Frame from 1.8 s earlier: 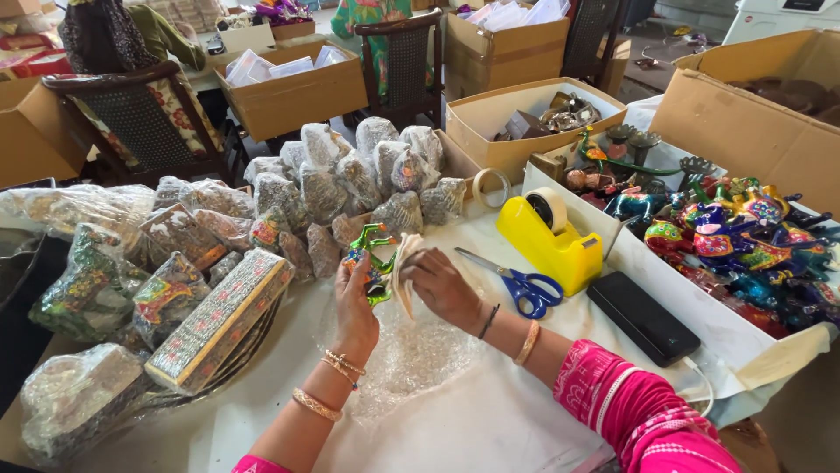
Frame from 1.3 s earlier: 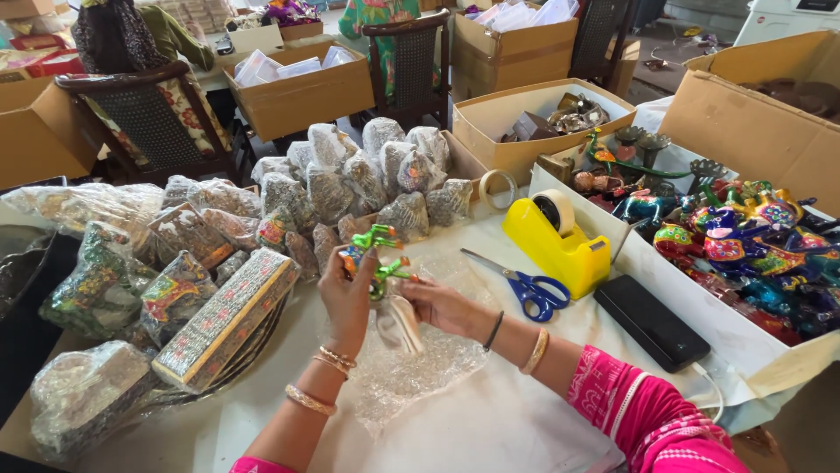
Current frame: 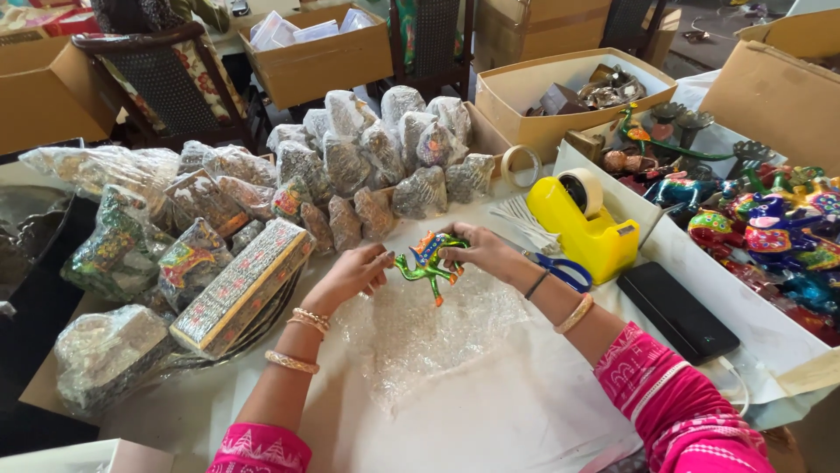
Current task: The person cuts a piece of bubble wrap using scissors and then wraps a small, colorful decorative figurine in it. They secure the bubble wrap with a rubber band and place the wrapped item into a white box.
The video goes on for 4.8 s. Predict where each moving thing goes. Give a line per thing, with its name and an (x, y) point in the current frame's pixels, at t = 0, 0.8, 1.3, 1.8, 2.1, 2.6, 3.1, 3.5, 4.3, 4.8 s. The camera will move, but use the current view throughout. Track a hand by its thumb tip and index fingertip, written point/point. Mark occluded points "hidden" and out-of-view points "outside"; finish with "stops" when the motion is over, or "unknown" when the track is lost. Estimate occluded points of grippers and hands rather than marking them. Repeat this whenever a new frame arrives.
green painted camel figurine: (430, 261) (427, 285) (423, 286) (420, 281) (426, 281) (429, 289) (437, 285) (438, 284) (435, 291) (440, 284)
clear bubble wrap sheet: (433, 328) (433, 328) (429, 318) (420, 311) (410, 315) (432, 313) (444, 312) (446, 308) (447, 314) (450, 307)
left hand: (390, 256)/(385, 264) (368, 275)/(360, 251) (395, 243)/(387, 239) (451, 306)/(452, 292) (461, 322)/(455, 305) (428, 282)/(419, 262) (436, 293)/(434, 272) (431, 295)/(439, 281) (435, 290)/(434, 271) (436, 290)/(421, 261)
right hand: (439, 257)/(434, 242) (433, 275)/(428, 272) (429, 275)/(426, 263) (444, 272)/(445, 252) (447, 284)/(420, 250) (446, 287)/(442, 280) (438, 254)/(433, 222) (436, 256)/(433, 253) (451, 281)/(446, 278) (459, 238)/(449, 230)

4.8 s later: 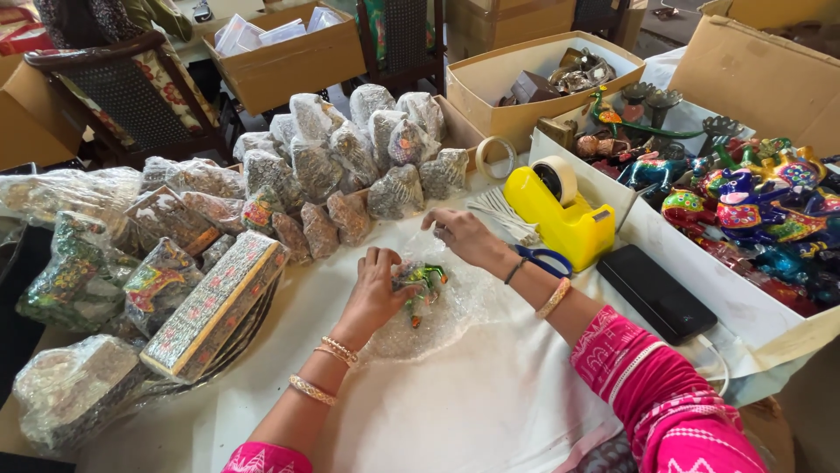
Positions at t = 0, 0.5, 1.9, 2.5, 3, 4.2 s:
clear bubble wrap sheet: (430, 305) (430, 307) (411, 315) (417, 316) (419, 322) (426, 320)
left hand: (416, 289)/(399, 261) (414, 291)/(419, 261) (413, 292)/(417, 267) (410, 294)/(419, 271) (416, 296)/(418, 272) (418, 292)/(410, 275)
right hand: (436, 234)/(425, 226) (418, 242)/(419, 236) (430, 269)/(421, 256) (429, 279)/(418, 259) (433, 272)/(413, 256) (431, 284)/(426, 273)

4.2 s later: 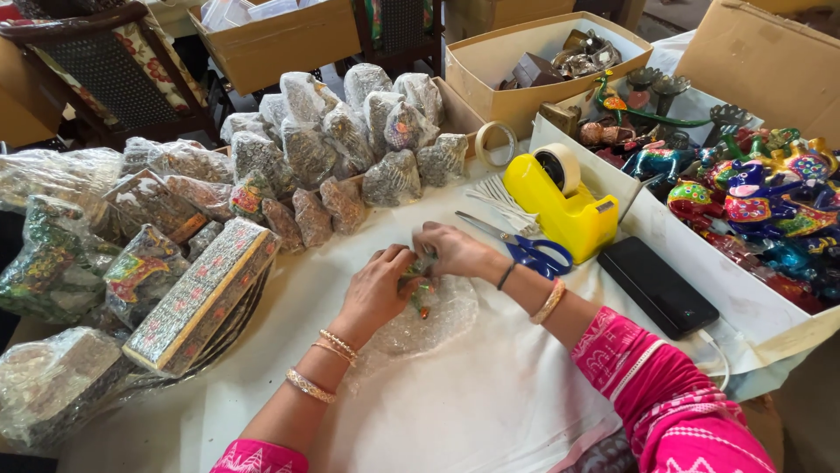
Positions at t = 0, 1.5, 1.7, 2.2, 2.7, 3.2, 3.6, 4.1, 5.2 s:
clear bubble wrap sheet: (425, 310) (428, 310) (428, 310) (412, 312) (407, 311) (408, 302) (410, 299) (407, 299) (397, 306)
left hand: (419, 283)/(410, 265) (418, 280)/(414, 259) (418, 281)/(413, 260) (419, 280)/(413, 261) (401, 292)/(409, 261) (405, 286)/(416, 259) (400, 290)/(413, 270) (397, 294)/(413, 273) (394, 279)/(397, 267)
right hand: (431, 274)/(426, 264) (428, 272)/(428, 250) (431, 271)/(428, 243) (447, 266)/(453, 261) (433, 279)/(423, 273) (423, 279)/(422, 247) (431, 266)/(420, 251) (420, 278)/(417, 246) (416, 282)/(407, 267)

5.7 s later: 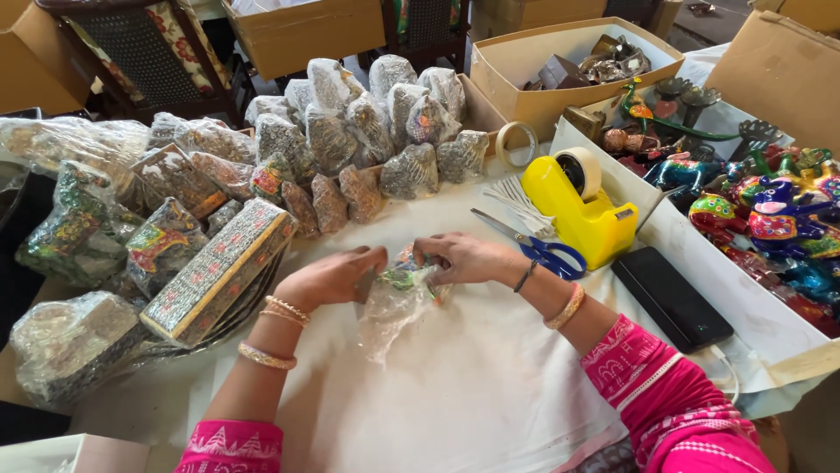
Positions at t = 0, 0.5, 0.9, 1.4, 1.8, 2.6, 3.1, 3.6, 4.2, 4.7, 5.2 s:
green painted camel figurine: (408, 273) (423, 270) (424, 271) (429, 275) (433, 272) (433, 276) (431, 275) (432, 273) (432, 273) (438, 269) (436, 266)
clear bubble wrap sheet: (396, 297) (424, 282) (427, 278) (429, 280) (435, 275) (436, 280) (432, 279) (433, 277) (433, 277) (440, 270) (437, 269)
left hand: (365, 297)/(381, 266) (393, 283)/(416, 277) (401, 267)/(401, 252) (426, 314)/(422, 274) (420, 285)/(417, 270) (423, 297)/(427, 264) (415, 285)/(418, 277) (415, 274)/(415, 263) (410, 280)/(415, 267) (426, 276)/(424, 261) (423, 272)/(429, 262)
right hand: (429, 285)/(423, 262) (440, 282)/(422, 262) (449, 289)/(422, 263) (448, 286)/(422, 259) (449, 299)/(422, 260) (437, 272)/(436, 263) (444, 275)/(424, 263) (425, 278)/(426, 261) (435, 261)/(431, 254) (437, 256)/(437, 245) (434, 257)/(436, 247)

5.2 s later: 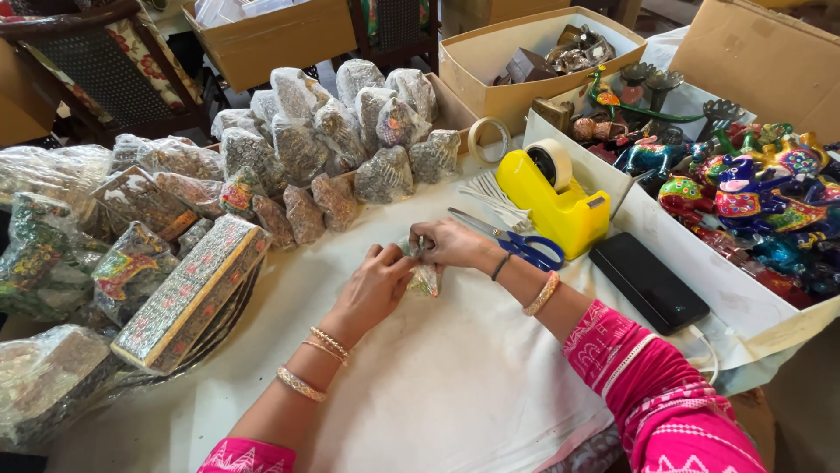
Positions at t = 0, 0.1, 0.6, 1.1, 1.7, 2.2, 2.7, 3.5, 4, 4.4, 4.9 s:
left hand: (407, 276)/(413, 266) (408, 278)/(410, 264) (411, 278)/(408, 265) (407, 278)/(408, 264) (404, 274)/(400, 255) (403, 276)/(404, 268) (400, 268)/(385, 251) (400, 268)/(383, 252) (404, 274)/(383, 255) (398, 285)/(388, 257) (394, 289)/(387, 258)
right hand: (418, 260)/(419, 250) (420, 257)/(419, 250) (430, 279)/(421, 270) (432, 228)/(429, 239) (426, 267)/(424, 268) (414, 279)/(425, 268) (409, 278)/(424, 275) (408, 275)/(419, 276) (415, 274)/(421, 276) (411, 272)/(418, 275) (407, 273)/(420, 274)

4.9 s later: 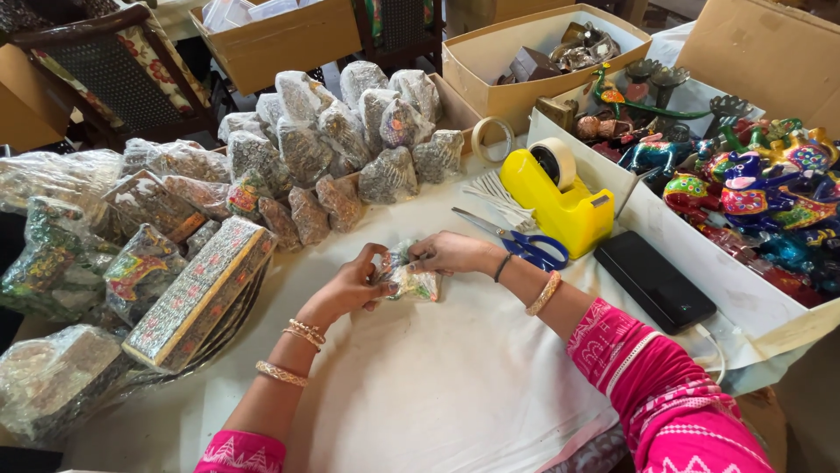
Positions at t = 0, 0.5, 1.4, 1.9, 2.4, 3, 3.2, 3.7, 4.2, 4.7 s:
green painted camel figurine: (409, 275) (411, 276) (405, 261) (392, 220) (380, 223) (397, 226) (393, 230) (289, 190) (178, 195) (184, 195)
clear bubble wrap sheet: (411, 277) (412, 278) (405, 261) (392, 222) (381, 226) (397, 228) (393, 233) (292, 194) (183, 197) (189, 197)
left hand: (397, 288)/(390, 258) (406, 279)/(389, 257) (406, 276)/(383, 246) (378, 246)/(370, 216) (380, 248)/(373, 221) (394, 246)/(382, 217) (391, 245)/(377, 231) (296, 201)/(271, 190) (195, 205)/(158, 201) (200, 209)/(158, 200)
right hand: (410, 272)/(423, 274) (413, 272)/(423, 274) (409, 270)/(406, 247) (408, 237)/(395, 232) (408, 246)/(401, 229) (405, 262)/(392, 224) (406, 264)/(392, 230) (405, 268)/(391, 251) stops

